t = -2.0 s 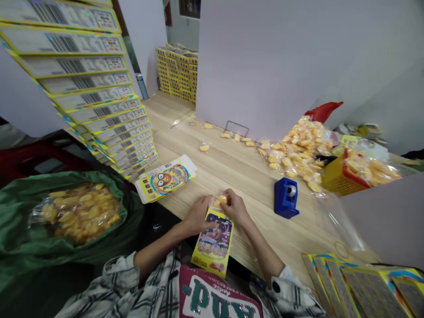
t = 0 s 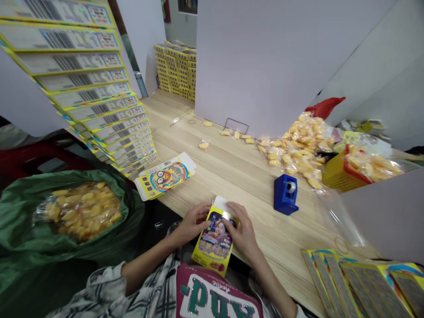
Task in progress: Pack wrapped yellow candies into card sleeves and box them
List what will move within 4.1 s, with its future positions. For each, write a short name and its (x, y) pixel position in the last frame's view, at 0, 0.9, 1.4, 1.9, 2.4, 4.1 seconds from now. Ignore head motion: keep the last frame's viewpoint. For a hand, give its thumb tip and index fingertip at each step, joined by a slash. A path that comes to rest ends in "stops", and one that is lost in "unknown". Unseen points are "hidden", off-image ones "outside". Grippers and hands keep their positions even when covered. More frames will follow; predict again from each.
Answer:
yellow printed candy box: (215, 237) (219, 253) (215, 256) (233, 254) (243, 247) (226, 251)
left hand: (213, 222)/(213, 204) (217, 227)/(215, 225) (218, 222)/(214, 223) (224, 232)/(224, 220) (229, 220)/(226, 207) (234, 237)/(240, 225)
right hand: (226, 217)/(227, 206) (235, 227)/(230, 230) (232, 223)/(233, 229) (250, 221)/(250, 215) (290, 196)/(289, 199) (241, 227)/(231, 225)

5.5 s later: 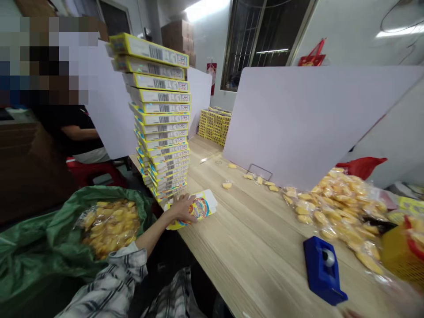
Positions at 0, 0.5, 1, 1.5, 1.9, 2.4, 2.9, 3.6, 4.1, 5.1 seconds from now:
yellow printed candy box: (192, 209) (193, 208) (233, 243) (249, 248) (261, 278) (254, 311) (253, 315) outside outside (228, 275)
left hand: (195, 222)/(195, 197) (198, 219)/(196, 195) (225, 259)/(244, 233) (232, 253)/(249, 229) (252, 259)/(254, 248) (252, 280)/(253, 252) (252, 273)/(252, 259) (249, 280)/(247, 281) (246, 288)/(242, 292) (249, 243)/(247, 238)

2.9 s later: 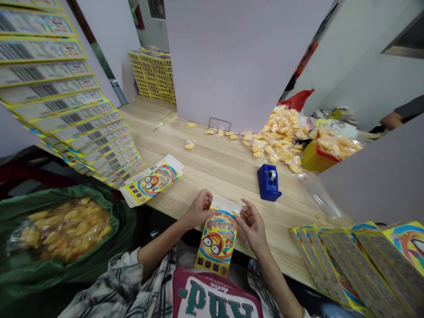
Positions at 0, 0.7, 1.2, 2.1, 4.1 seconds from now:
yellow printed candy box: (218, 238) (218, 244) (219, 245) (193, 219) (216, 197)
left hand: (218, 210)/(217, 201) (216, 216)/(215, 217) (215, 222)/(213, 225) (212, 190)/(211, 187) (200, 176)/(203, 158)
right hand: (236, 215)/(237, 205) (231, 220)/(231, 221) (232, 228)/(231, 228) (275, 194)/(272, 197) (225, 179)/(226, 175)

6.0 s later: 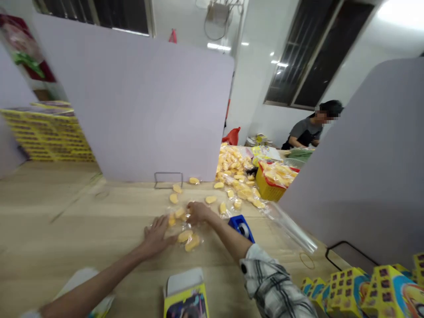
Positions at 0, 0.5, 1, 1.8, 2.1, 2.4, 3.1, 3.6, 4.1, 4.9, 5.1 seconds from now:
yellow printed candy box: (186, 300) (186, 300) (186, 300) (186, 300) (186, 300) (186, 300) (186, 300) (186, 300) (186, 300) outside outside
wrapped yellow candy: (172, 220) (159, 253) (156, 255) (162, 276) stops
wrapped yellow candy: hidden hidden (202, 238) (219, 239) (237, 301) (254, 317) (244, 279) outside (205, 272) hidden hidden
wrapped yellow candy: hidden hidden hidden (201, 264) (205, 265) (208, 267) (198, 297) outside (179, 270) hidden hidden
left hand: (176, 233)/(170, 215) (159, 247)/(156, 237) (158, 256)/(151, 255) (185, 258)/(184, 254) unknown
right hand: (189, 221)/(188, 208) (191, 239)/(187, 239) (201, 244)/(203, 243) (224, 238)/(226, 232) (242, 306)/(236, 278) outside/(253, 300) (247, 288)/(252, 282) (219, 315)/(227, 306) (214, 269)/(219, 268) outside outside

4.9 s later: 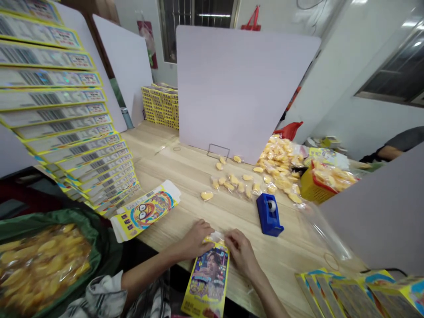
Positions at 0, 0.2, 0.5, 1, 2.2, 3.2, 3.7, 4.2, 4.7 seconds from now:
yellow printed candy box: (207, 278) (207, 278) (210, 265) (210, 265) (210, 265) (207, 287) (213, 275) stops
wrapped yellow candy: (207, 195) (207, 195) hidden hidden (213, 222) hidden hidden hidden hidden
wrapped yellow candy: (229, 186) (229, 186) (229, 186) (228, 186) (228, 227) hidden hidden hidden hidden
left hand: (213, 246)/(215, 239) (214, 254)/(211, 253) (213, 206)/(212, 197) (206, 196)/(210, 194) (213, 219)/(212, 214) (211, 254)/(212, 248) (203, 253)/(210, 236) (237, 236)/(237, 226) (212, 247)/(213, 241)
right hand: (226, 238)/(223, 243) (218, 246)/(229, 261) (224, 198)/(224, 195) (231, 189)/(230, 188) (233, 230)/(233, 234) (212, 256)/(219, 265) (240, 240)/(238, 238) (262, 272)/(258, 275) (236, 263)/(234, 251)

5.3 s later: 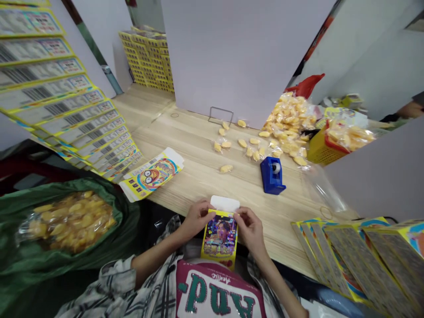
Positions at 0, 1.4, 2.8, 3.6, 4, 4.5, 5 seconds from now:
yellow printed candy box: (221, 235) (221, 241) (222, 241) (210, 227) (208, 225) (209, 222) (211, 227)
left hand: (215, 213)/(214, 214) (222, 224)/(223, 219) (228, 227)/(231, 218) (223, 211)/(219, 201) (222, 209)/(218, 199) (223, 210)/(223, 200) (227, 218)/(229, 207)
right hand: (235, 214)/(236, 214) (233, 222)/(234, 222) (237, 224)/(239, 222) (278, 177)/(277, 182) (281, 179)/(279, 184) (275, 194)/(273, 198) (228, 211)/(236, 213)

